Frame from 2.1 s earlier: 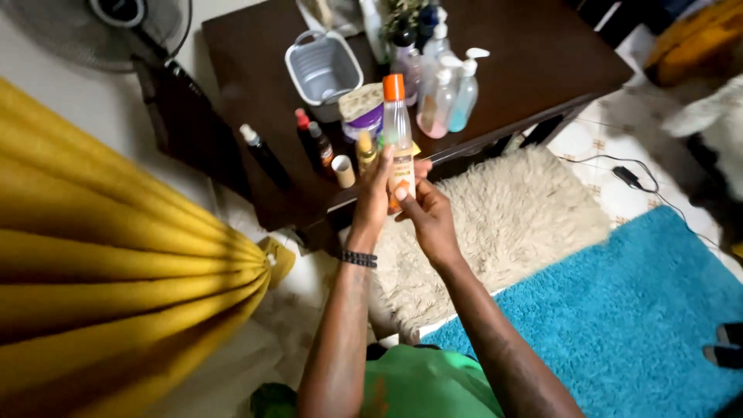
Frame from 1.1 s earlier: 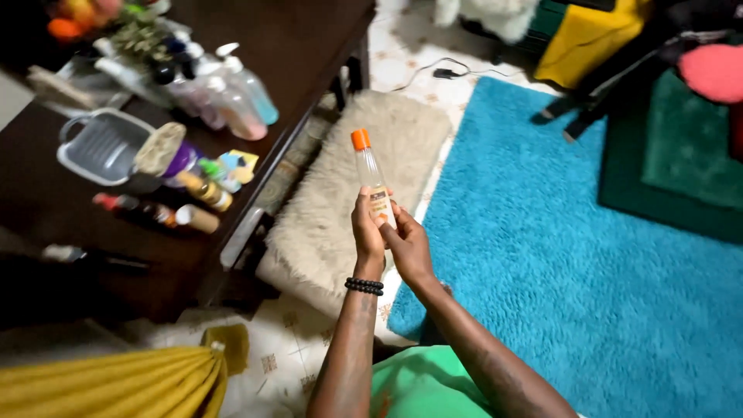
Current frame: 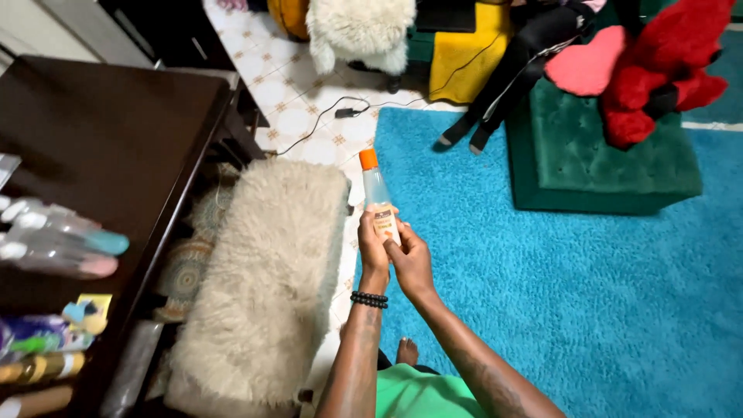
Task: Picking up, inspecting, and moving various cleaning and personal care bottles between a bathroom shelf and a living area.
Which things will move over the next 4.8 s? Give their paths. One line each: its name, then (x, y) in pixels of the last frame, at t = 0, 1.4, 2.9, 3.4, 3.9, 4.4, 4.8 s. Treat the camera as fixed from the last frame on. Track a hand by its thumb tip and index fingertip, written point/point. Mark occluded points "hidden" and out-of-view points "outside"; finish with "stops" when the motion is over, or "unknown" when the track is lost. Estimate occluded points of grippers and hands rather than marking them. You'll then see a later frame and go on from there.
clear bottle with orange cap: (378, 202) (406, 83) outside outside outside outside outside
left hand: (366, 210)/(392, 212) (395, 82)/(413, 97) outside outside outside outside outside
right hand: (387, 240)/(386, 219) (399, 112)/(406, 104) (428, 2)/outside outside outside outside outside

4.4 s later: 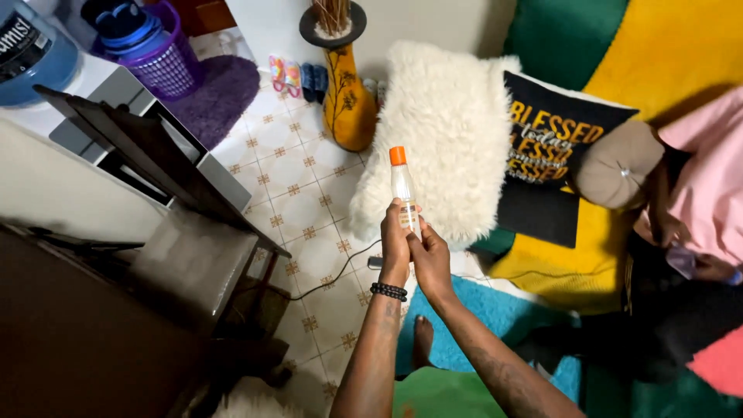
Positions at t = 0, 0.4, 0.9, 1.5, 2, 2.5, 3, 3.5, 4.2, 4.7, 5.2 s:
clear bottle with orange cap: (404, 195) (378, 168) (332, 138) (278, 78) (256, 70) (254, 42) (243, 18) (244, 2) outside outside outside
left hand: (394, 202)/(418, 210) (369, 173)/(393, 180) (324, 152)/(348, 150) (267, 87)/(293, 88) (250, 78)/(279, 90) (246, 54)/(271, 60) (242, 33)/(259, 40) (240, 14)/(254, 19) outside outside outside
right hand: (410, 234)/(407, 219) (388, 200)/(383, 196) (346, 167)/(340, 161) (284, 107)/(281, 108) (262, 96)/(265, 101) (257, 61)/(259, 65) (245, 29)/(246, 33) (247, 14)/(249, 19) outside outside outside

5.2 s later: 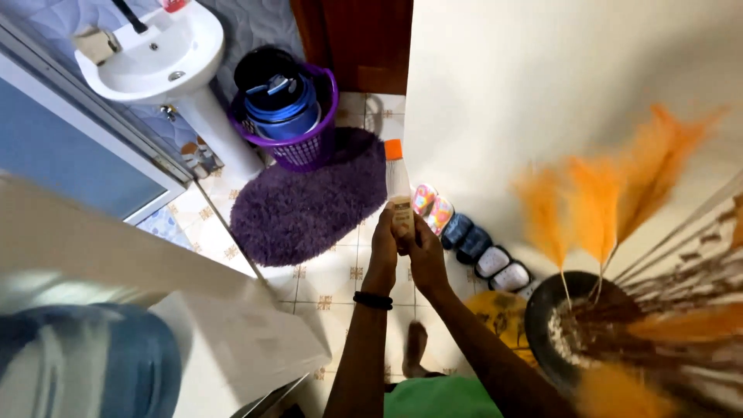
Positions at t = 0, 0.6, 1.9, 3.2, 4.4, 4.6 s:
clear bottle with orange cap: (399, 193) (391, 155) (323, 50) (277, 7) outside outside
left hand: (387, 207)/(405, 214) (382, 170)/(401, 175) (310, 51)/(337, 65) (270, 9)/(294, 18) outside/(196, 4) (145, 0)/(176, 8)
right hand: (400, 226)/(400, 211) (397, 183)/(394, 175) (331, 79)/(327, 74) (292, 22)/(286, 24) (193, 10)/(188, 12) (175, 15)/(169, 15)

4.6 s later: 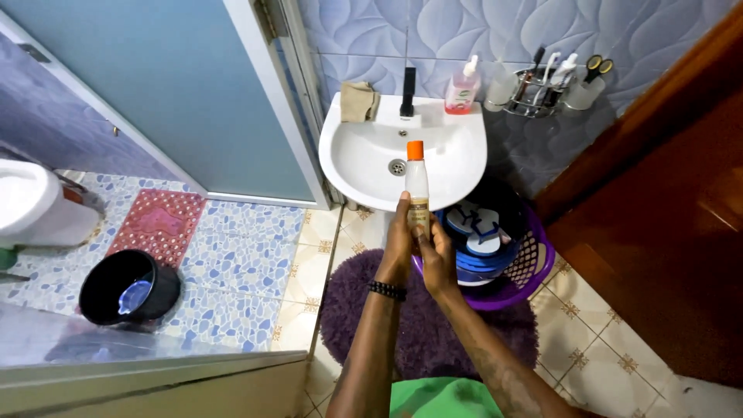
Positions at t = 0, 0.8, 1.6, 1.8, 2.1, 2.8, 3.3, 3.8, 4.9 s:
clear bottle with orange cap: (418, 193) (358, 163) (315, 130) (301, 134) (269, 129) (181, 108) (147, 139) (107, 138) (22, 92)
left hand: (403, 195)/(430, 213) (347, 166)/(375, 181) (306, 135)/(336, 143) (292, 138)/(323, 144) (260, 133)/(293, 138) (169, 114)/(209, 118) (132, 145)/(175, 142) (97, 145)/(137, 140) (11, 98)/(56, 94)
right hand: (420, 230)/(416, 212) (366, 189)/(360, 182) (330, 149)/(323, 149) (318, 152)/(311, 153) (286, 145)/(281, 146) (204, 128)/(203, 137) (174, 154)/(175, 162) (134, 149)/(134, 156) (52, 98)/(51, 107)

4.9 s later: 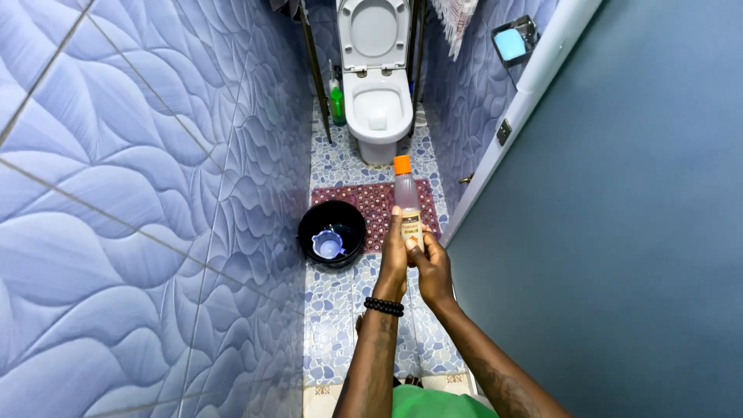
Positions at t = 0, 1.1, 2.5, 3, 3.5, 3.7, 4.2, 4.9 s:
clear bottle with orange cap: (407, 208) (378, 93) outside outside outside outside outside outside
left hand: (393, 210)/(423, 228) (364, 94)/(391, 115) outside outside outside outside outside outside
right hand: (411, 240)/(406, 232) (376, 119)/(372, 121) outside outside outside outside outside outside

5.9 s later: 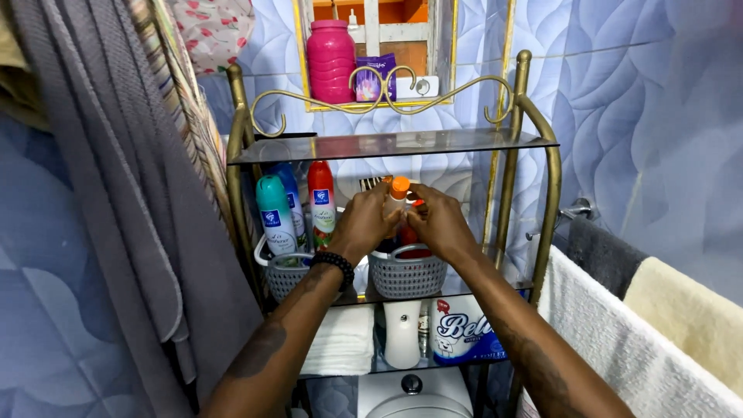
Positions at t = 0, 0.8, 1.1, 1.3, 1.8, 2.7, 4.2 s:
clear bottle with orange cap: (395, 215) (387, 217) (389, 220) (392, 225) (388, 235) (385, 231) (404, 244)
left hand: (401, 212)/(391, 182) (401, 199)/(384, 195) (401, 204)/(385, 195) (401, 213)/(385, 201) (398, 225)/(383, 214) (394, 212)/(378, 201) (412, 274)/(421, 235)
right hand: (407, 214)/(409, 185) (400, 197)/(395, 168) (403, 199)/(396, 171) (403, 201)/(394, 176) (403, 214)/(396, 195) (401, 212)/(397, 191) (446, 253)/(435, 245)

